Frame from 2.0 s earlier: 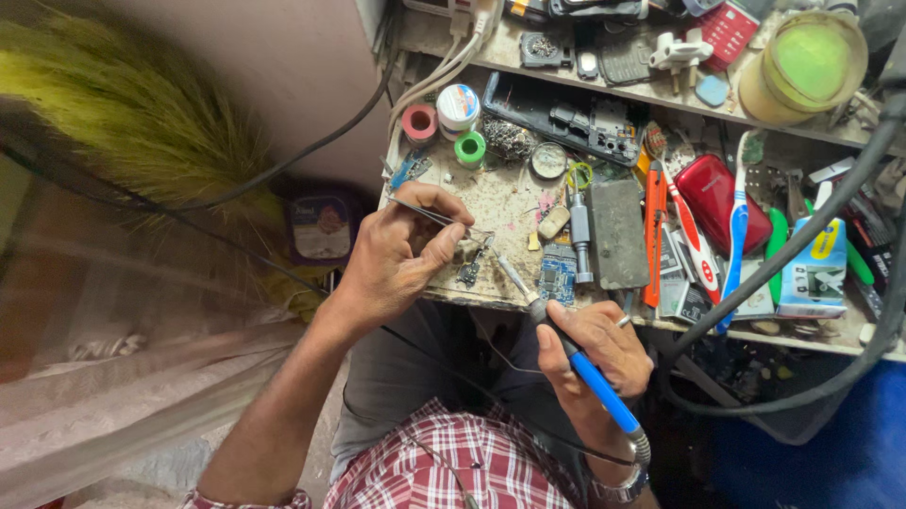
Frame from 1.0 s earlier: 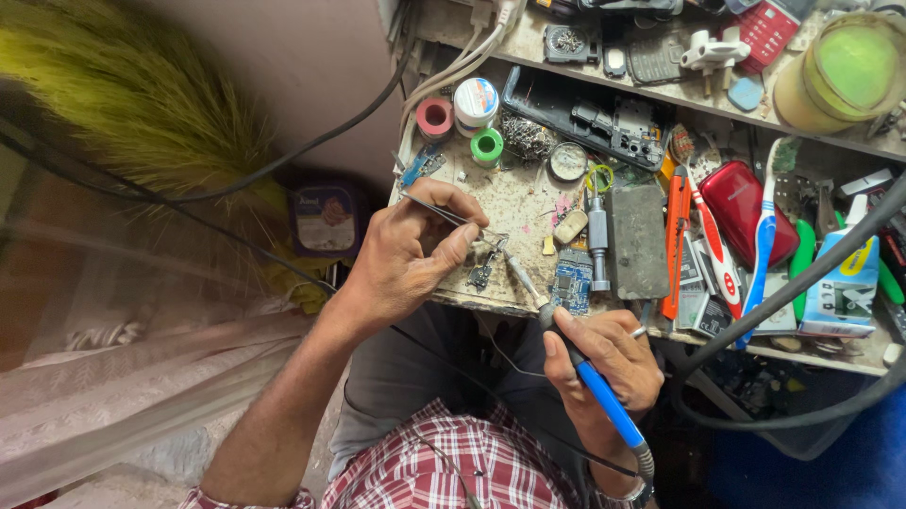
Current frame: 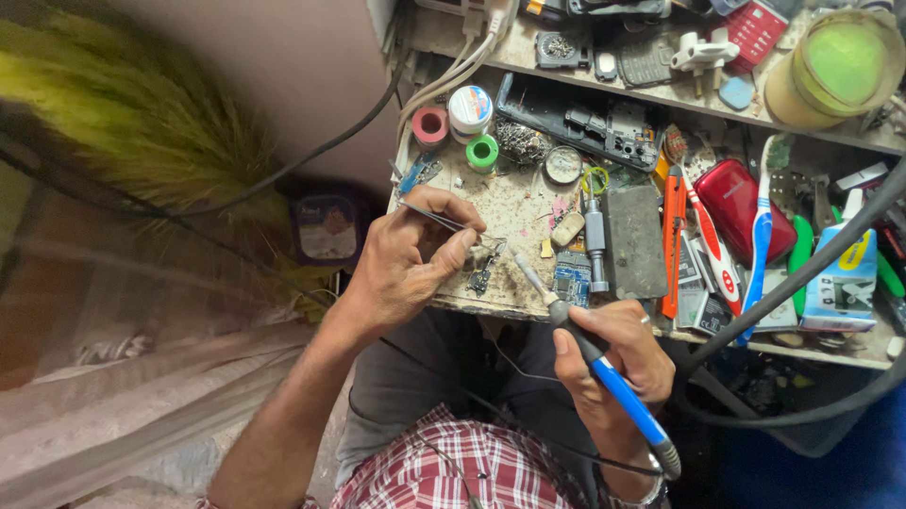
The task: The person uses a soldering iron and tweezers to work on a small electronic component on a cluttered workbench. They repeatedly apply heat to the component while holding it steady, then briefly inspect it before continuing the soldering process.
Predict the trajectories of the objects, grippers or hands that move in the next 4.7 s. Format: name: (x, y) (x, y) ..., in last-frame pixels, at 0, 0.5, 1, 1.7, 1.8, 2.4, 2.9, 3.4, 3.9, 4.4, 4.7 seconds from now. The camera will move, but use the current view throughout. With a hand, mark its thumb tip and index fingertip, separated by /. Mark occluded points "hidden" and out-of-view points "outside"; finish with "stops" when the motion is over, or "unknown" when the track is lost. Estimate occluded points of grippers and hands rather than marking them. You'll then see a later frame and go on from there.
right hand: (554, 331)/(578, 309) (554, 338)/(561, 317) (551, 337)/(559, 314) (557, 338)/(565, 315) (555, 338)/(562, 315) (554, 336)/(564, 314) (554, 334)/(565, 310) stops

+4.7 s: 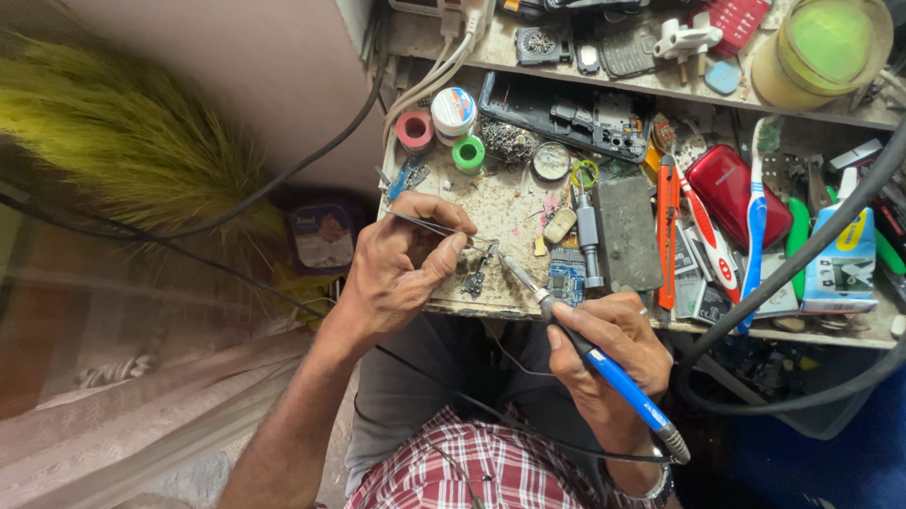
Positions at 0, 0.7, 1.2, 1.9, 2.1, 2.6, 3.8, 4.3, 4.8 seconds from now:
blue soldering iron: (589, 353) (590, 354) (592, 353) (599, 352) (602, 351) (613, 350) (642, 366) (639, 365) (634, 362)
left hand: (461, 241)/(456, 221) (461, 240)/(455, 220) (461, 240)/(455, 221) (465, 238)/(457, 220) (464, 237)/(454, 217) (462, 236)/(445, 200) (462, 242)/(453, 221) stops
right hand: (550, 331)/(560, 304) (550, 329)/(562, 304) (554, 331)/(566, 305) (561, 329)/(576, 303) (563, 327)/(579, 301) (574, 327)/(589, 302) (601, 341)/(627, 318) (597, 339)/(622, 316) (593, 336)/(616, 312)

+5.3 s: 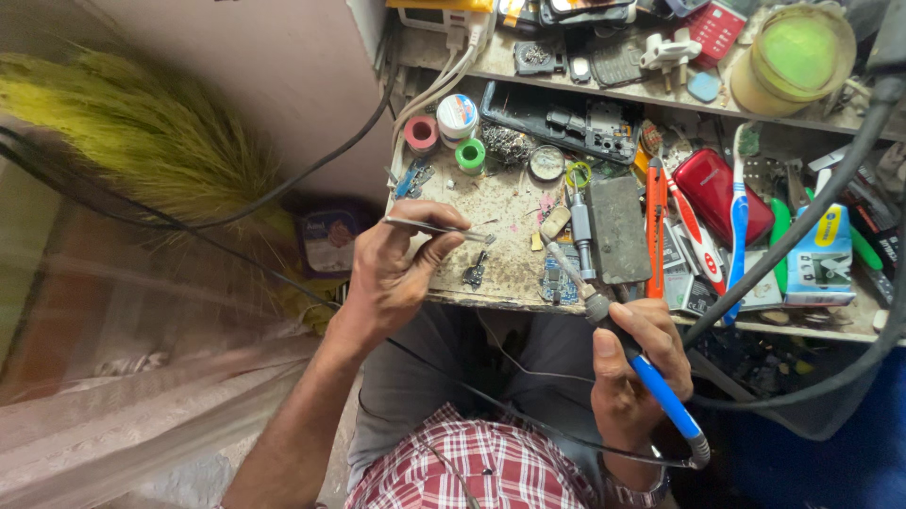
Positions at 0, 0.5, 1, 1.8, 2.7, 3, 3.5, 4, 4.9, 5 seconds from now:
blue soldering iron: (631, 353) (695, 372) (636, 380) (576, 349) (584, 322) (583, 318) (592, 331) (578, 323) (563, 338) (563, 338)
metal tweezers: (432, 228) (464, 218) (469, 292) (471, 337) (488, 274) (488, 268) stops
left hand: (461, 240)/(450, 217) (474, 235)/(469, 208) (486, 305)/(488, 291) (497, 353)/(489, 346) (480, 273)/(479, 267) (486, 271)/(481, 259) (488, 274)/(474, 260) stops
right hand: (594, 330)/(614, 308) (662, 345)/(687, 324) (588, 353)/(615, 325) (527, 344)/(556, 324) (550, 306)/(568, 296) (549, 305)/(565, 294) (573, 314)/(586, 285) (557, 305)/(562, 286) (542, 316)/(547, 298) (542, 315)/(546, 299)

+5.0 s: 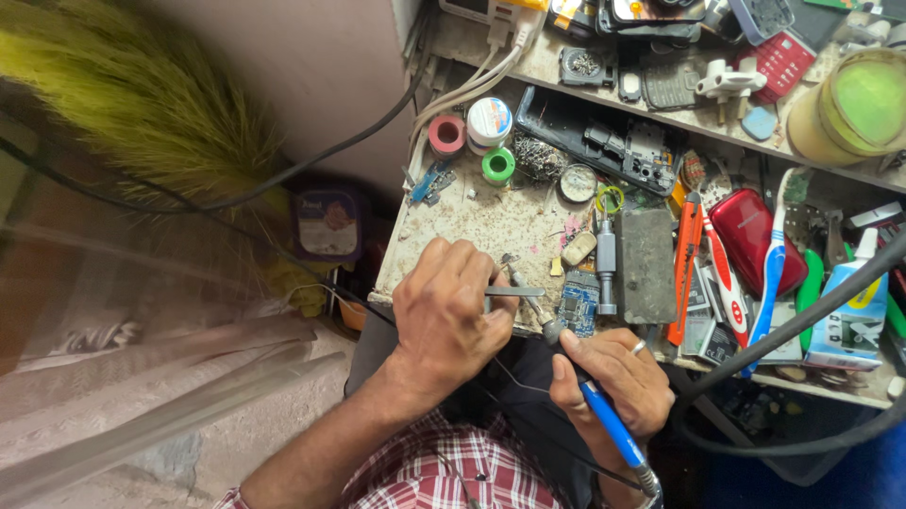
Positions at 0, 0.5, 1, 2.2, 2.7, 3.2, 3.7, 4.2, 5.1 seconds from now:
blue soldering iron: (580, 379) (577, 383) (576, 382) (589, 383) (593, 385) (614, 388) (618, 384) (633, 379) (606, 335)
metal tweezers: (503, 291) (500, 289) (499, 288) (487, 289) (486, 282) (490, 267) (478, 245) (507, 280) (517, 301)
left hand: (503, 297)/(494, 288) (500, 287)/(492, 286) (500, 286)/(491, 284) (500, 285)/(494, 277) (501, 277)/(494, 276) (494, 270)/(490, 265) (496, 242)/(496, 224) (493, 279)/(511, 262) (535, 302)/(537, 280)
right hand: (560, 350)/(567, 335) (549, 358)/(560, 339) (549, 363)/(556, 341) (561, 358)/(566, 342) (564, 357)/(570, 341) (583, 361)/(594, 339) (590, 355)/(600, 337) (609, 354)/(625, 331) (555, 304)/(591, 288)

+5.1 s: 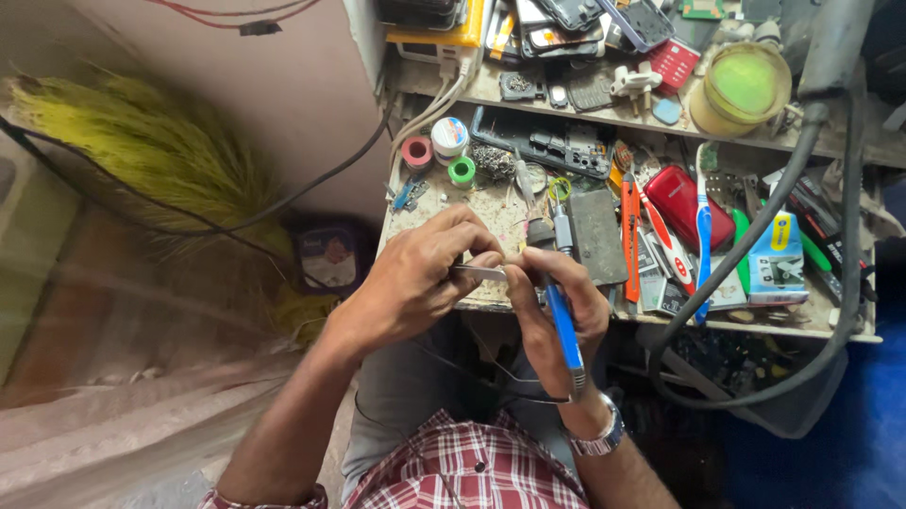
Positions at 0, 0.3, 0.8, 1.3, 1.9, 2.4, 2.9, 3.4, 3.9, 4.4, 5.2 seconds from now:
blue soldering iron: (552, 290) (576, 266) (566, 261) (556, 258) (552, 257) (551, 256) (550, 256) (546, 257) (540, 259) (535, 259) (567, 313)
metal tweezers: (474, 271) (437, 258) (445, 245) (454, 225) (445, 223) (434, 234) (382, 213) (398, 210) (409, 213) (407, 211) (381, 225)
tiny metal connector component: hidden (520, 246) (517, 237) (506, 236) (503, 238) (501, 236) (501, 236) (497, 238) (493, 241) (489, 242) (454, 247)
left hand: (488, 270)/(487, 252) (497, 255)/(487, 203) (500, 240)/(457, 168) (493, 229)/(458, 156) (475, 226)/(461, 177) (478, 238)/(481, 237) (383, 181)/(428, 226) (405, 203)/(417, 209) (416, 203)/(425, 204) (419, 202)/(424, 203) (391, 213)/(389, 216)
right hand: (508, 273)/(532, 251) (533, 257)/(567, 237) (519, 256)/(557, 236) (503, 254)/(546, 230) (495, 255)/(542, 232) (493, 254)/(541, 230) (494, 252)/(542, 228) (490, 254)/(536, 231) (487, 256)/(527, 237) (483, 258)/(522, 238) (542, 314)/(557, 269)

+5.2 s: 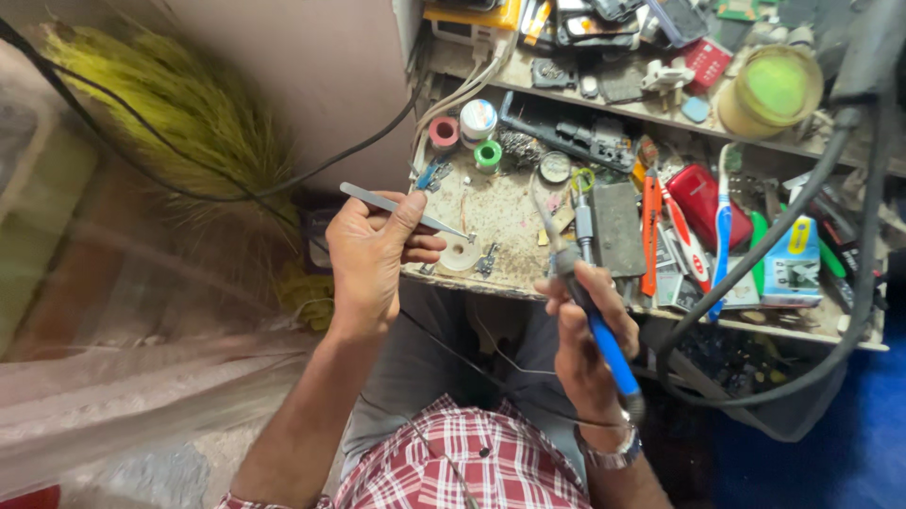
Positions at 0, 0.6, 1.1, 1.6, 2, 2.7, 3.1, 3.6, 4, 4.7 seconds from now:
blue soldering iron: (587, 308) (574, 333) (625, 322) (617, 304) (612, 303) stops
metal tweezers: (403, 209) (395, 225) (431, 212) stops
tiny metal connector component: (471, 238) (457, 255) (497, 248) (502, 234) stops
left hand: (416, 197)/(412, 201) (412, 213)/(394, 211) (451, 203)/(429, 201) stops
right hand: (563, 309)/(580, 264) (543, 316)/(551, 301) (611, 302)/(609, 298) (601, 285)/(599, 285) (595, 281)/(595, 275) (592, 280)/(594, 274) (593, 281)/(594, 275) (587, 279)/(592, 273) (588, 281)/(591, 275) (589, 283)/(592, 281)

